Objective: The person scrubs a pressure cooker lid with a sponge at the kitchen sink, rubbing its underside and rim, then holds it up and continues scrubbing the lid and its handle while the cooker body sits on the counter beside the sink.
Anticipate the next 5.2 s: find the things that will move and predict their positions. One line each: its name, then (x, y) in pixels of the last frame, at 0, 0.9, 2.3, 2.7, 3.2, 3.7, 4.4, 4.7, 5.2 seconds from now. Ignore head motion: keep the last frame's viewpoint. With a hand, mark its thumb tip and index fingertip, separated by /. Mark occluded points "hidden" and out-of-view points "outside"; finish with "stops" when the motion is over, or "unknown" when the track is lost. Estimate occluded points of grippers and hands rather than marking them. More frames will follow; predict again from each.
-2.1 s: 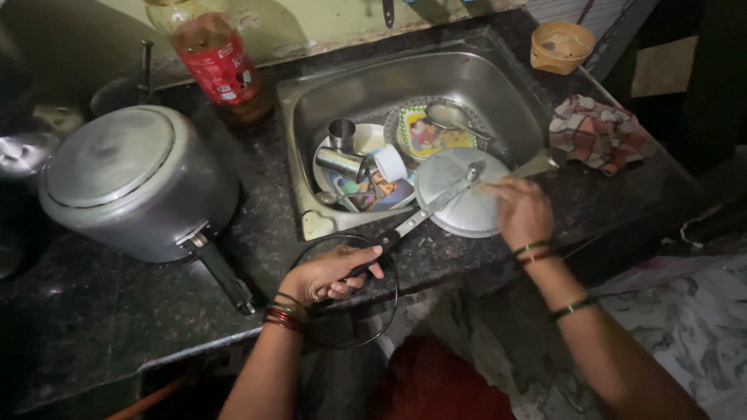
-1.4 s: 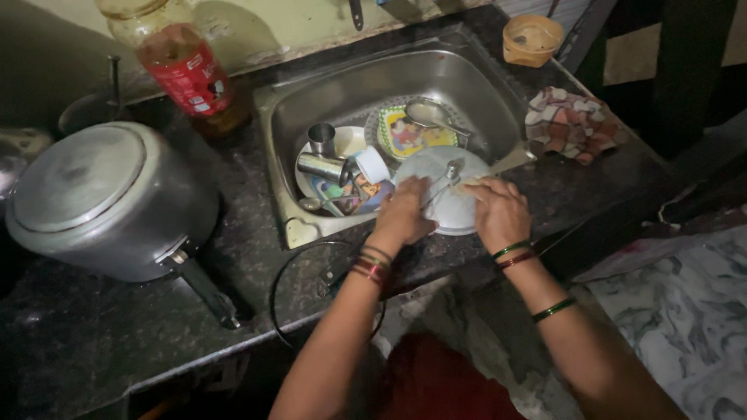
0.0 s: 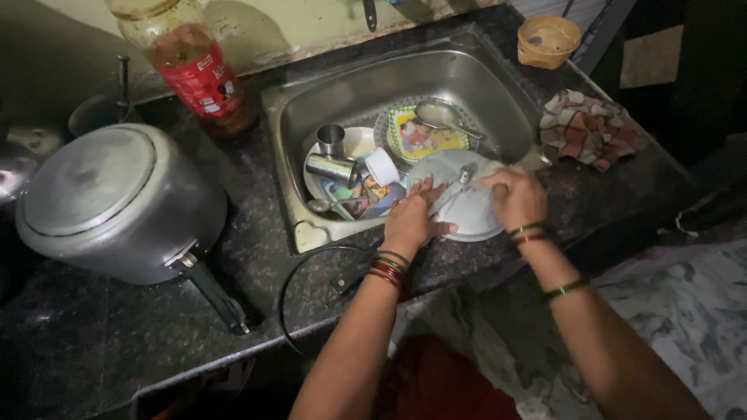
pressure cooker lid with black handle: (456, 196) (463, 196) (477, 194) (482, 194) (481, 193) (481, 192) (482, 195) (480, 193) (477, 168)
pale yellow sponge: (490, 176) (496, 186) (472, 163) (441, 169) (432, 162) (459, 147) (436, 151) (440, 147) (449, 116)
left hand: (452, 236)/(444, 183) (449, 236)/(444, 184) (457, 231)/(439, 197) (459, 229)/(443, 191) (458, 226)/(436, 199) (459, 227)/(436, 204) (458, 229)/(427, 216) (456, 228)/(427, 214) (449, 203)/(440, 196)
right hand: (499, 186)/(486, 181) (508, 201)/(490, 187) (474, 160)/(463, 165) (449, 178)/(439, 182) (439, 162)/(431, 160) (447, 138)/(439, 145) (438, 160)/(429, 157) (440, 144)/(432, 151) (455, 110)/(442, 115)

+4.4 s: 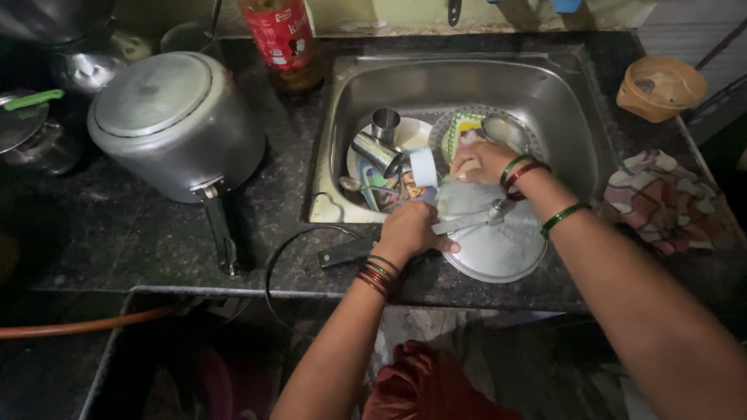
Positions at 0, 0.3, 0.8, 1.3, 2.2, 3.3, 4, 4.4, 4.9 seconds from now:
pressure cooker lid with black handle: (490, 229) (489, 226) (490, 201) (500, 208) (512, 202) (509, 204) (490, 190) (482, 171) (472, 151)
pale yellow sponge: (467, 169) (471, 166) (478, 138) (497, 142) (519, 136) (564, 184) (544, 205) (534, 203) (492, 212)
left hand: (453, 253)/(429, 230) (451, 251)/(430, 227) (450, 224)/(443, 215) (450, 219)/(460, 212) (451, 220)/(462, 211) (457, 233)/(457, 219) (462, 233)/(426, 179) (462, 220)/(404, 158) (472, 201)/(418, 174)
right hand: (466, 178)/(458, 172) (472, 163)/(463, 168) (485, 134)/(472, 135) (509, 152)/(482, 150) (524, 142)/(516, 129) (552, 149)/(543, 136) (558, 173)/(553, 155) (557, 174)/(556, 155) (516, 192)/(541, 176)

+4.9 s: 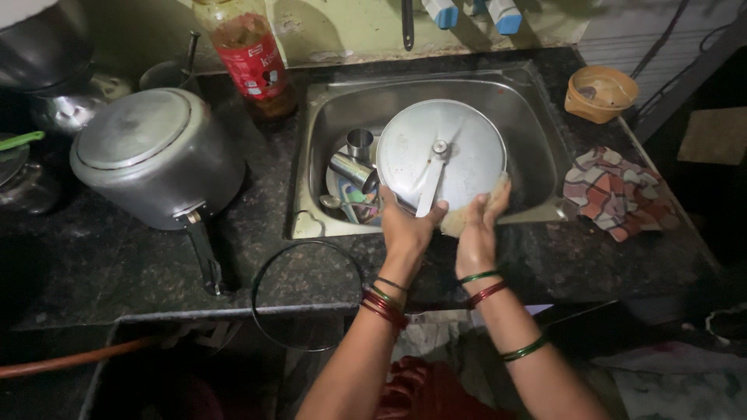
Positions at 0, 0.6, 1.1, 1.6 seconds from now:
pressure cooker lid with black handle: (441, 159) (444, 165) (448, 170) (454, 168)
pale yellow sponge: (466, 213) (470, 204) (488, 145) (472, 191)
left hand: (445, 204)/(394, 184) (448, 201)/(426, 202) (459, 211)/(446, 211) (451, 220)/(451, 220)
right hand: (484, 193)/(506, 177) (481, 180)/(510, 158) (503, 115)/(496, 106) (472, 187)/(497, 160)

